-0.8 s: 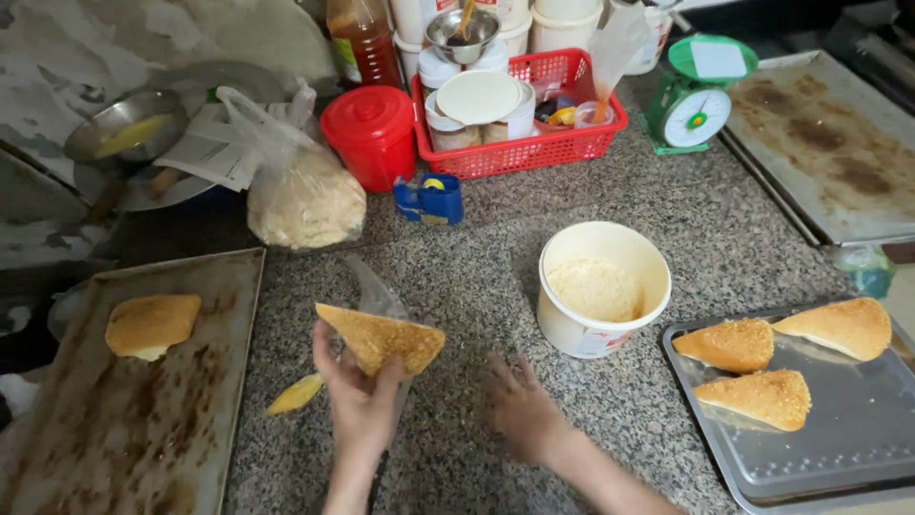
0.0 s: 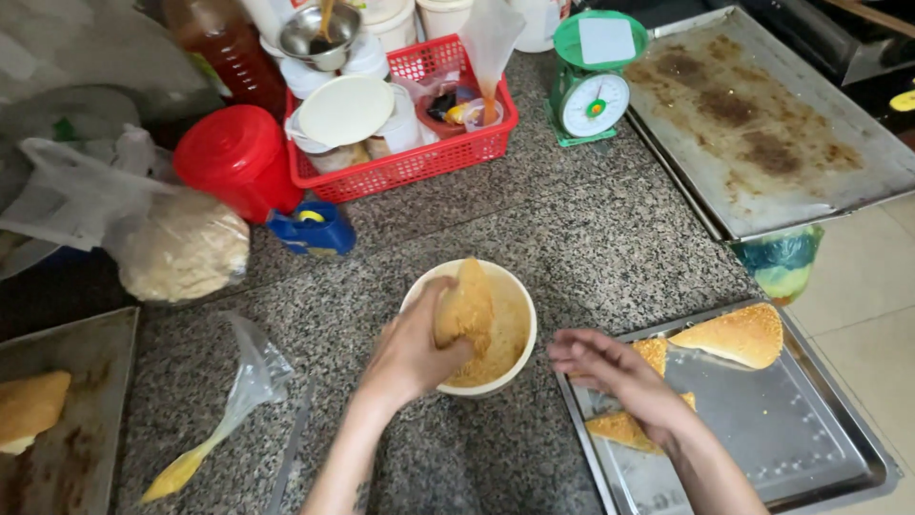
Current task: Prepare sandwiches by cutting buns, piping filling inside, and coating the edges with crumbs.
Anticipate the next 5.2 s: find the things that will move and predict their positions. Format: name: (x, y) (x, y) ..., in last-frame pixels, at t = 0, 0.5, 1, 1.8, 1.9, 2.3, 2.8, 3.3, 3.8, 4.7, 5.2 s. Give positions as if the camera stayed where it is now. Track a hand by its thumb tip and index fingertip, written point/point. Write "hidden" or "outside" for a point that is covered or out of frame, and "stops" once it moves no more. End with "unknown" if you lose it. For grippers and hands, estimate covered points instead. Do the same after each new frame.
triangular crumb-coated sandwich bun: (466, 315) (487, 317) (491, 316) (491, 322) (477, 323) (431, 327) (405, 337) (392, 363) (425, 411) (598, 399) (780, 394)
left hand: (460, 351)/(450, 278) (483, 337)/(472, 284) (493, 341)/(476, 285) (494, 347)/(478, 293) (475, 352)/(460, 284) (415, 371)/(391, 263) (393, 383)/(368, 271) (384, 415)/(349, 303) (424, 469)/(371, 342) (584, 451)/(538, 348) (755, 442)/(735, 407)
right hand: (575, 357)/(554, 341) (591, 312)/(571, 309) (600, 310)/(577, 310) (604, 310)/(579, 308) (602, 309)/(579, 307) (506, 317)/(494, 296) (502, 316)/(496, 316) (492, 348)/(464, 328) (545, 444)/(471, 407) (642, 478)/(646, 401) (840, 428)/(827, 394)

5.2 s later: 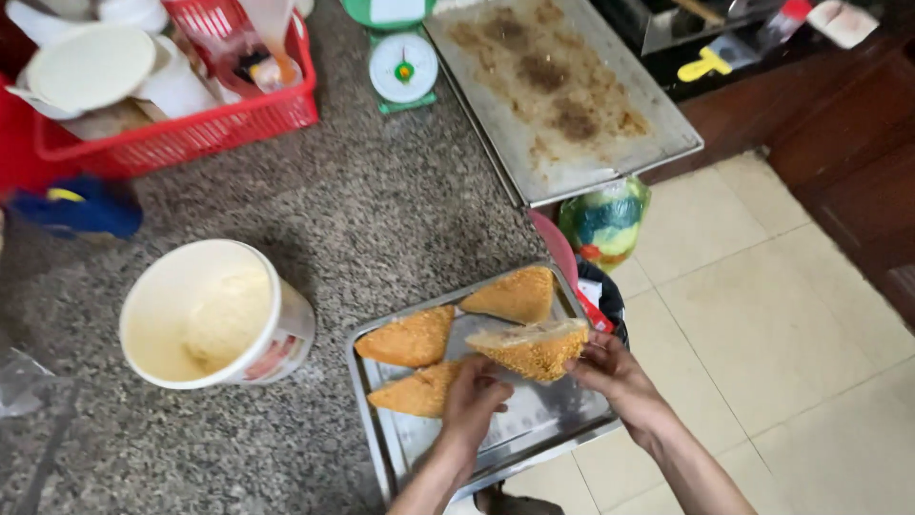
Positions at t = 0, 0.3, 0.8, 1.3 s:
left hand: (505, 395)/(498, 363) (526, 383)/(524, 370) (523, 379)/(529, 370) (457, 358)/(466, 361)
right hand: (567, 374)/(574, 343) (581, 357)/(585, 336) (574, 353)/(589, 338) (554, 292)/(549, 301)

